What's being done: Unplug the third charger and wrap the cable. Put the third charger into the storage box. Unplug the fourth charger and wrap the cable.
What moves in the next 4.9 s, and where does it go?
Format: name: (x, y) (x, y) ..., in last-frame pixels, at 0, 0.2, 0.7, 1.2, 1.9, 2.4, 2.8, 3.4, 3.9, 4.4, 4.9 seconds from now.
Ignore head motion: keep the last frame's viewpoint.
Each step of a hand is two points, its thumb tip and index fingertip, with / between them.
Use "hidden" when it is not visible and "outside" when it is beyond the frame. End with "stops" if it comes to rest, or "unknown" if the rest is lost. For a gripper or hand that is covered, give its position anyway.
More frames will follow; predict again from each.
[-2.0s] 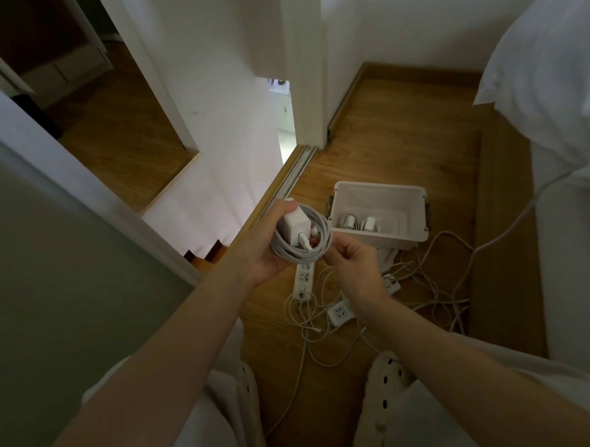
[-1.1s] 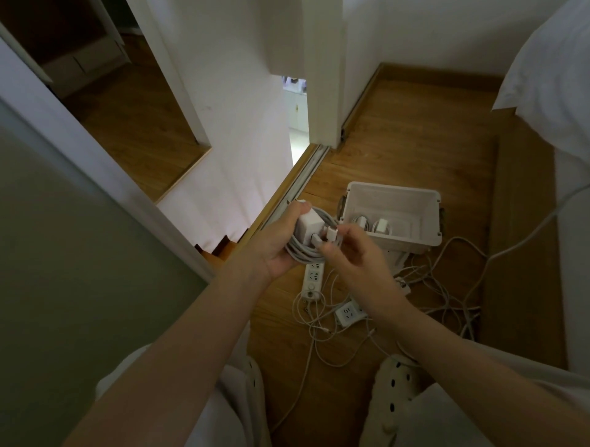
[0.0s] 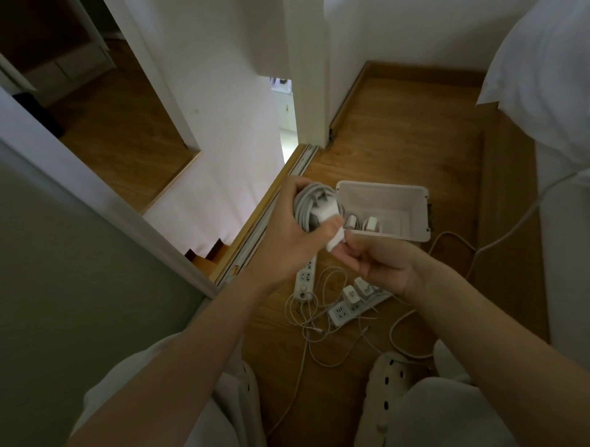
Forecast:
white charger with grey cable: (324, 218) (317, 223) (314, 223) (336, 234) (376, 221) (396, 214) (387, 227) stops
cream charger with white cable: (350, 295) (350, 295) (350, 295) (350, 295) (350, 295) (350, 295) (350, 295) (350, 295) (350, 295) (353, 295) (355, 280)
long white power strip: (360, 301) (360, 301) (360, 301) (360, 301) (360, 301) (360, 301) (360, 301) (360, 301) (360, 301) (372, 297) (371, 291)
left hand: (346, 217)/(326, 188) (335, 218)/(322, 191) (316, 204)/(312, 198) (334, 222)/(338, 217) (349, 225)/(353, 208) (361, 234)/(363, 225) (353, 235)/(362, 228) (350, 239)/(359, 233) (351, 242)/(359, 233) (358, 308)/(352, 288) (349, 303)/(346, 284)
right hand: (339, 236)/(331, 231) (326, 246)/(316, 246) (329, 233)/(307, 238) (325, 246)/(324, 236) (370, 228)/(385, 221) (389, 218)/(410, 213) (397, 228)/(407, 230) (402, 226)/(407, 222) (365, 243)/(364, 249) (356, 290)/(350, 285) (355, 271)/(350, 270)

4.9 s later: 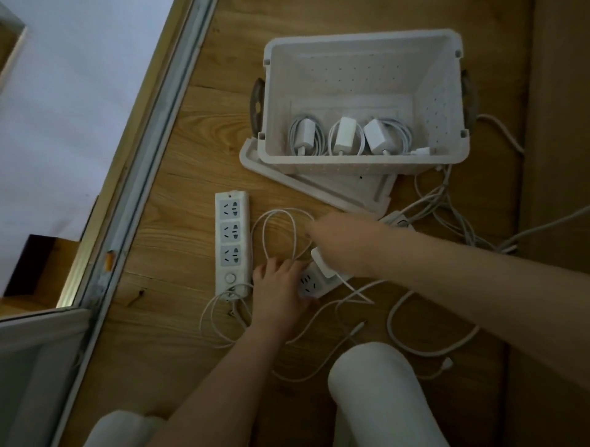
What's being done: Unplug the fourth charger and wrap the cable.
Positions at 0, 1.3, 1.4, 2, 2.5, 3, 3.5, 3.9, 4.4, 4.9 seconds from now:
cream charger with white cable: (324, 261) (328, 224) (331, 218) (40, 98) hidden hidden hidden hidden hidden hidden
long white power strip: (352, 257) (352, 260) (343, 279) stops
left hand: (318, 290)/(308, 255) (306, 278)/(305, 261) (304, 253)/(308, 259) (25, 60)/(146, 91) unknown
right hand: (322, 245)/(312, 239) (316, 244)/(333, 207) (312, 241)/(341, 202) (131, 165)/(136, 196) unknown

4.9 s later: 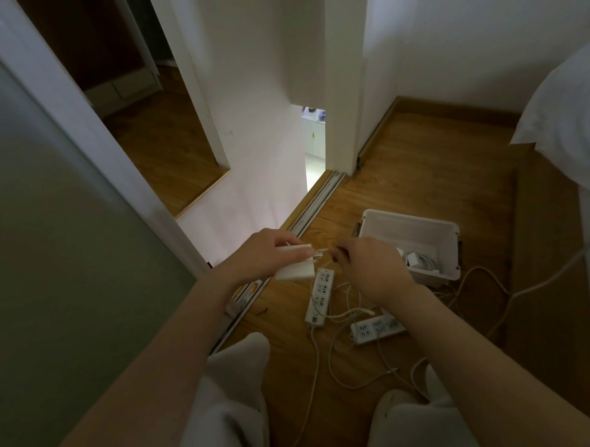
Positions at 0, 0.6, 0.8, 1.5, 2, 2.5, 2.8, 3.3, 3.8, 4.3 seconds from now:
cream charger with white cable: (295, 263) (300, 244) (307, 243) (302, 226) (303, 214) (309, 229) (306, 256) (296, 231) (291, 219) (300, 238)
left hand: (312, 247)/(310, 248) (309, 233)/(304, 223) (315, 232)/(311, 222) (303, 210)/(294, 205) (289, 204)/(307, 218) (306, 204)/(328, 221) (318, 241)/(318, 239) (297, 219)/(284, 209) (283, 207)/(298, 213) (304, 209)/(312, 233)
right hand: (330, 242)/(334, 256) (359, 226)/(351, 240) (366, 216)/(355, 233) (330, 222)/(321, 235) (312, 258)/(302, 264) (339, 265)/(336, 281) (348, 243)/(347, 257) (325, 241)/(317, 249) (299, 276)/(286, 276) (338, 243)/(333, 255)

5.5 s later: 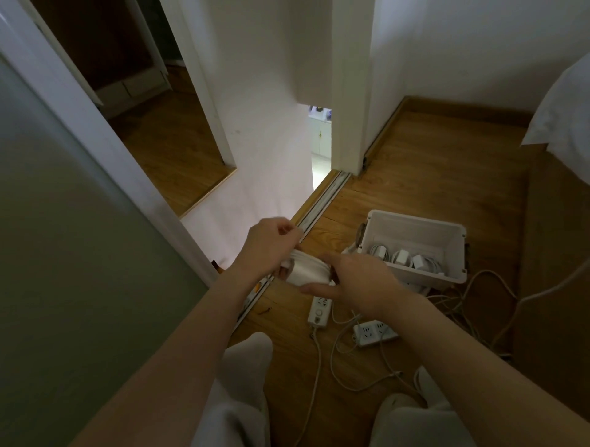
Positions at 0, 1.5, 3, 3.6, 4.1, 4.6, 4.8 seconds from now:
cream charger with white cable: (307, 271) (322, 223) (323, 247) (327, 241) (322, 228) (327, 230) (327, 231)
left hand: (302, 230)/(302, 234) (318, 200)/(325, 207) (330, 223)/(319, 231) (329, 219)/(342, 232) (324, 207)/(338, 210) (326, 208)/(344, 210) (327, 208)/(344, 210)
right hand: (297, 285)/(310, 258) (360, 229)/(347, 237) (329, 240)/(333, 238) (388, 207)/(382, 204) (361, 236)/(344, 229) (368, 225)/(362, 222) (364, 229)/(359, 225)

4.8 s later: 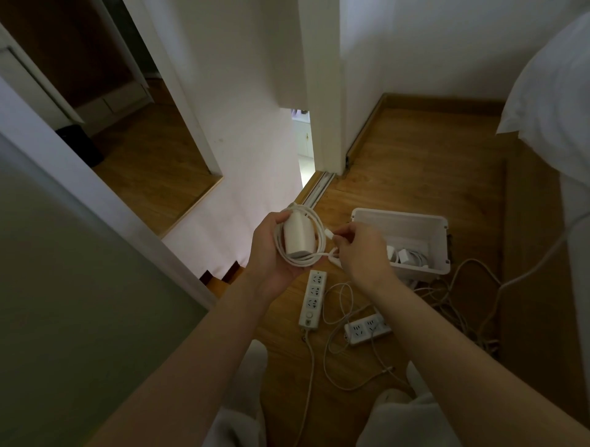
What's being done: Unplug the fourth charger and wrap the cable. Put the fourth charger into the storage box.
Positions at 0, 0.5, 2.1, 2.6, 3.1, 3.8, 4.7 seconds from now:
cream charger with white cable: (299, 234) (293, 236) (293, 244) (299, 244) (314, 256) (370, 262) (376, 238)
left hand: (295, 212)/(312, 212) (296, 211)/(314, 218) (292, 211)/(293, 218) (293, 208)/(301, 222) (310, 207)/(318, 220) (359, 260)/(363, 262) (352, 255)/(351, 254)
right hand: (335, 230)/(331, 226) (316, 233)/(321, 223) (310, 224)/(308, 219) (337, 229)/(326, 229) (308, 240)/(305, 247) (357, 263)/(379, 223) (376, 248)/(377, 226)

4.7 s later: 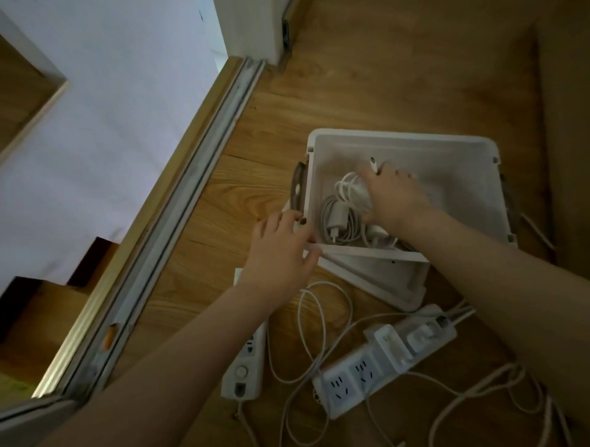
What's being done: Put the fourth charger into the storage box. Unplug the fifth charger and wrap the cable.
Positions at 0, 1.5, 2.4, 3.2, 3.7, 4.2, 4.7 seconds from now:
square white charger with cable: (392, 347) hidden hidden (386, 276) (337, 218) hidden hidden
long white power strip: (385, 359) (401, 350) (394, 339) (387, 354) stops
left hand: (319, 242)/(314, 237) (358, 383)/(359, 346) (352, 357)/(352, 317) (368, 320)/(367, 317) (272, 178)/(340, 202) unknown
right hand: (362, 214)/(360, 167) (374, 345)/(361, 324) (367, 322)/(363, 317) (356, 300)/(386, 268) (313, 229)/(331, 231) unknown

